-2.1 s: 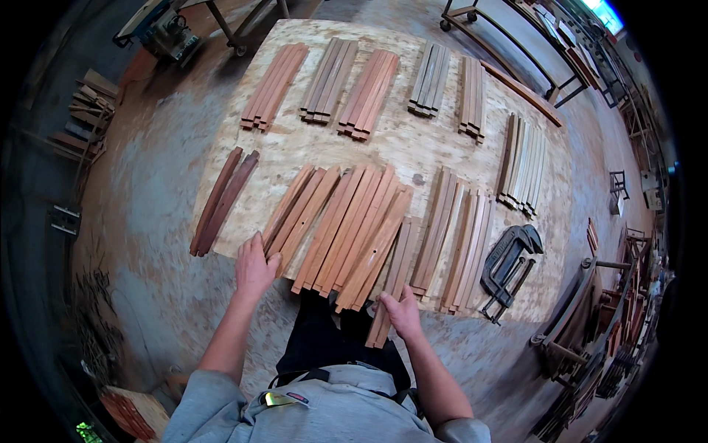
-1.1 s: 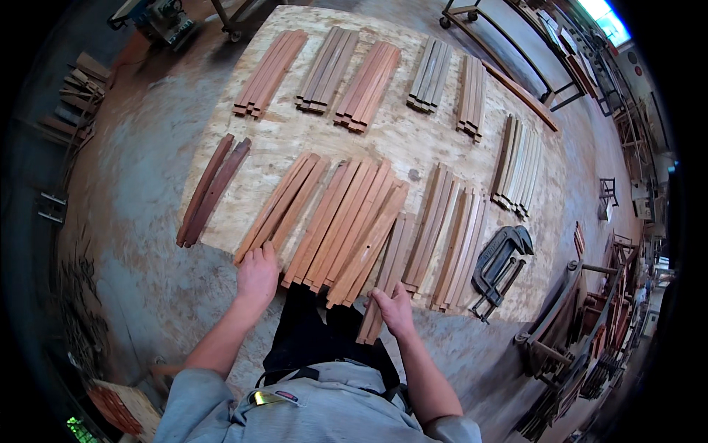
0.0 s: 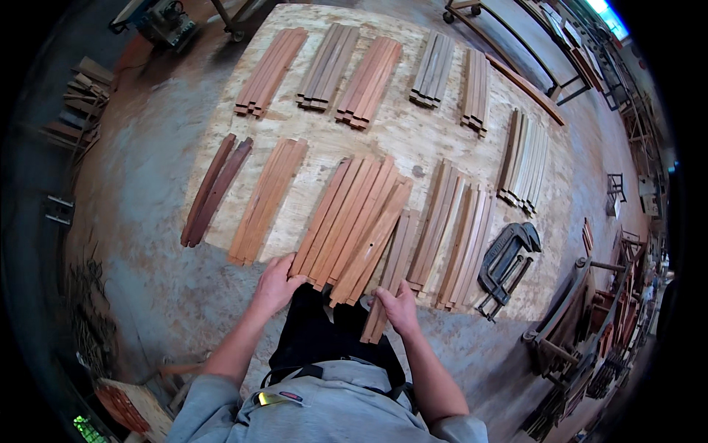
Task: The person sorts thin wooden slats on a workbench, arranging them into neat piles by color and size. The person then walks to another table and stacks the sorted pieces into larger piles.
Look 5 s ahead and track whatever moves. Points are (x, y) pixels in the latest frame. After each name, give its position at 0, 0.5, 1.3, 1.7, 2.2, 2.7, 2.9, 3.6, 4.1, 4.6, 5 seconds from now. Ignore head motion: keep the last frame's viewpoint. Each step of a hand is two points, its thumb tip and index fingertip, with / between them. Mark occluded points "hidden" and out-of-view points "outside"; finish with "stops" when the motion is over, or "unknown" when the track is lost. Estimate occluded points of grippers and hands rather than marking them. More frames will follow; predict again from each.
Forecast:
small bunch of brown slats: (393, 276) (394, 276) (393, 275) (392, 275) (392, 275) (390, 276) (391, 275) (390, 275) (390, 275) (392, 276) (416, 283)
single reddish slat: (317, 219) (288, 209) (283, 206) stops
bundle of reddish slats: (341, 220) (341, 220) (341, 220) (343, 217) (328, 212) (318, 219) (318, 219) (321, 216) (320, 215) (313, 226) (313, 226)
left hand: (300, 274)/(293, 255) (268, 265)/(259, 254) (289, 262)/(274, 241) (327, 281)/(307, 243) (301, 273)/(295, 238) (349, 266)/(344, 244) (362, 273)/(352, 253) (323, 257)/(315, 241) (321, 245)/(307, 216) (365, 269)/(358, 238) (374, 269)/(363, 234)
right hand: (379, 289)/(383, 281) (379, 289)/(384, 280) (378, 288)/(382, 280) (378, 289)/(382, 281) (378, 288)/(382, 280) (377, 288)/(381, 280) (376, 288)/(380, 279) (377, 289)/(380, 281) (376, 288)/(380, 280) (377, 285)/(381, 280) (401, 291)/(406, 284)

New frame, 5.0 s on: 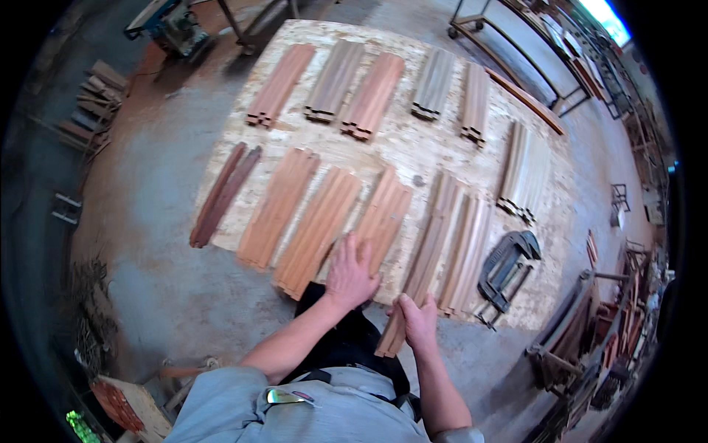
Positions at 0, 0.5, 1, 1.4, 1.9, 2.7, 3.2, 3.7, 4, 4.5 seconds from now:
small bunch of brown slats: (416, 288) (422, 296) (419, 301) (412, 295) (395, 282) (389, 275) (379, 267) (378, 264) (375, 265) (375, 251)
left hand: (376, 275)/(366, 241) (359, 302)/(351, 268) (361, 293)/(351, 259) (358, 292)/(347, 259) (368, 330)/(366, 314) (369, 330)/(370, 321) (353, 323)/(356, 313) (351, 318)/(356, 307) (352, 320)/(357, 306) (341, 301)/(336, 285)
right hand: (402, 296)/(407, 289) (410, 301)/(411, 298) (406, 307)/(407, 302) (400, 303)/(400, 296) (384, 291)/(386, 282) (379, 287)/(377, 279) (374, 279)/(364, 275) (374, 276)/(365, 268) (370, 276)/(362, 270) (362, 264)/(357, 257)

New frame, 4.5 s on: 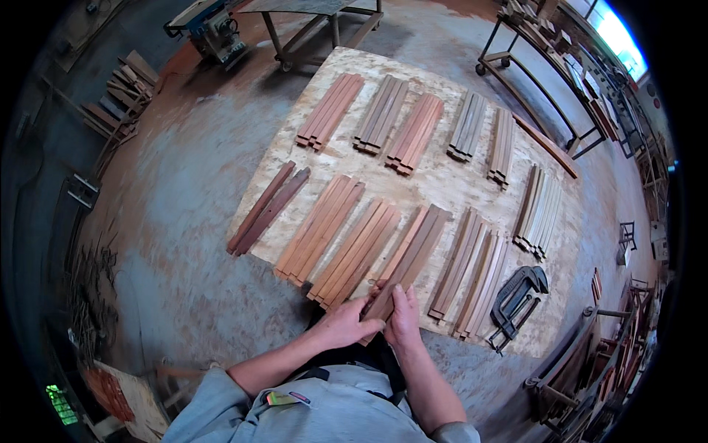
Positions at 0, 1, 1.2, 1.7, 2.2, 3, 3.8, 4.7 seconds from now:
small bunch of brown slats: (407, 275) (384, 276) (386, 276) (392, 280) (400, 284) (408, 286) (429, 272) (439, 258)
left hand: (373, 317)/(368, 302) (258, 235)/(253, 228) (254, 234)/(250, 219) (257, 221)/(248, 203) (328, 281)/(331, 275) (376, 329)/(381, 323) (408, 308)/(409, 304) (426, 292)/(415, 267)
right hand: (395, 285)/(391, 279) (382, 286)/(378, 282) (381, 285)/(376, 282) (384, 286)/(378, 282) (391, 289)/(384, 284) (395, 298)/(390, 289) (438, 319)/(451, 313) (431, 312)/(450, 304)

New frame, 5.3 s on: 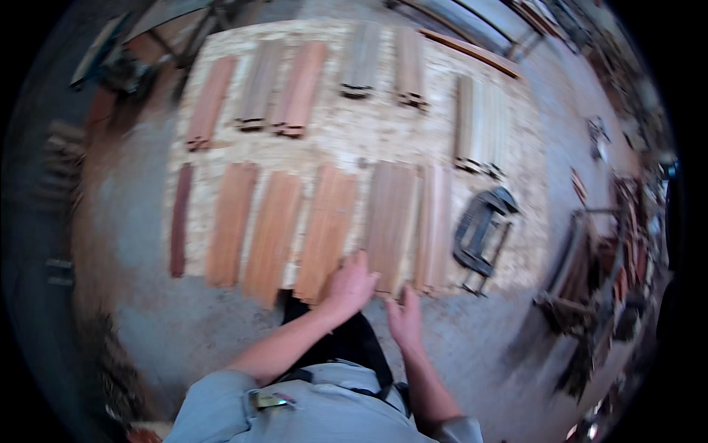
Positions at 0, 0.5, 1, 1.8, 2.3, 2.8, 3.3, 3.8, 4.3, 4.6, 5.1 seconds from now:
single pale yellow slat: (412, 235) (410, 241) (412, 241) (411, 248) (424, 246) (390, 246) (280, 233) (190, 222) (192, 212) (193, 210) (186, 215)
left hand: (376, 277)/(360, 254) (362, 295)/(352, 261) (356, 293)/(352, 259) (359, 289)/(352, 258) (360, 289)/(353, 257) (382, 296)/(372, 272) (287, 260)/(289, 257) (194, 257)/(182, 248) (194, 249)/(178, 234) (195, 242)/(175, 225) (192, 244)/(170, 228)
right hand: (389, 300)/(402, 286) (389, 299)/(399, 287) (392, 298)/(400, 288) (389, 306)/(402, 289) (406, 307)/(404, 299) (392, 312)/(409, 292) (365, 309)/(370, 289) (383, 278)/(390, 259) (379, 258)/(402, 235) (369, 247)/(406, 223) (369, 244)/(403, 218)

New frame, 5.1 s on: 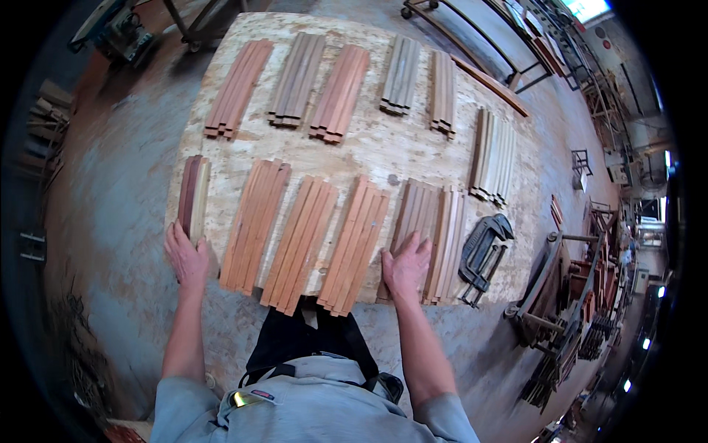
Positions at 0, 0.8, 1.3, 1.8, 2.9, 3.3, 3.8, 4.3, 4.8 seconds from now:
bundle of reddish slats: (354, 247) (354, 247) (354, 247) (354, 247) (353, 236) (348, 224) (353, 219) stops
single pale yellow slat: (198, 207) (197, 221) stops
left hand: (200, 239)/(177, 220) (251, 242)/(231, 218) (287, 256)/(270, 225) (301, 256)/(287, 228) (347, 271)/(342, 239) (339, 253)/(330, 223) (333, 254)/(322, 224) stops
right hand: (385, 254)/(420, 233) (386, 241)/(413, 224) (384, 239)/(411, 223) (386, 240)/(413, 224) (381, 245)/(409, 227) (469, 222)/(488, 209) (480, 201)/(498, 185) (482, 199)/(495, 182) (484, 194)/(496, 180)

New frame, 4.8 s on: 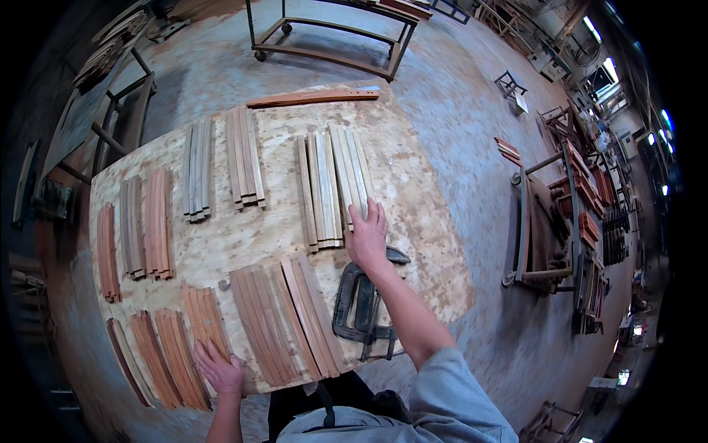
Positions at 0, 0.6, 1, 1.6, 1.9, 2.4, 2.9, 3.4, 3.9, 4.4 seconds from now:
bundle of tan slats: (244, 157) (244, 157) (244, 157) (242, 156) (244, 154) (250, 167) stops
bundle of grey slats: (198, 171) (198, 171) (198, 171) (198, 171) (198, 171) (198, 171) (200, 167) (199, 177) (191, 197) (191, 197)
left hand: (229, 359)/(205, 341) (235, 359)/(210, 341) (237, 360)/(212, 343) (239, 360)/(216, 343) (241, 360)/(217, 344) (241, 359)/(217, 342) (244, 360)/(219, 343) (245, 358)/(220, 340) (245, 352)/(221, 336) (209, 423)/(207, 420)
right hand: (349, 232)/(354, 208) (309, 222)/(318, 196) (267, 211)/(281, 178) (236, 198)/(247, 168) (231, 179)/(251, 152) (246, 195)/(257, 165) (186, 197)/(195, 167) (203, 204)/(201, 179) (195, 285)/(191, 257) (309, 406)/(311, 394)

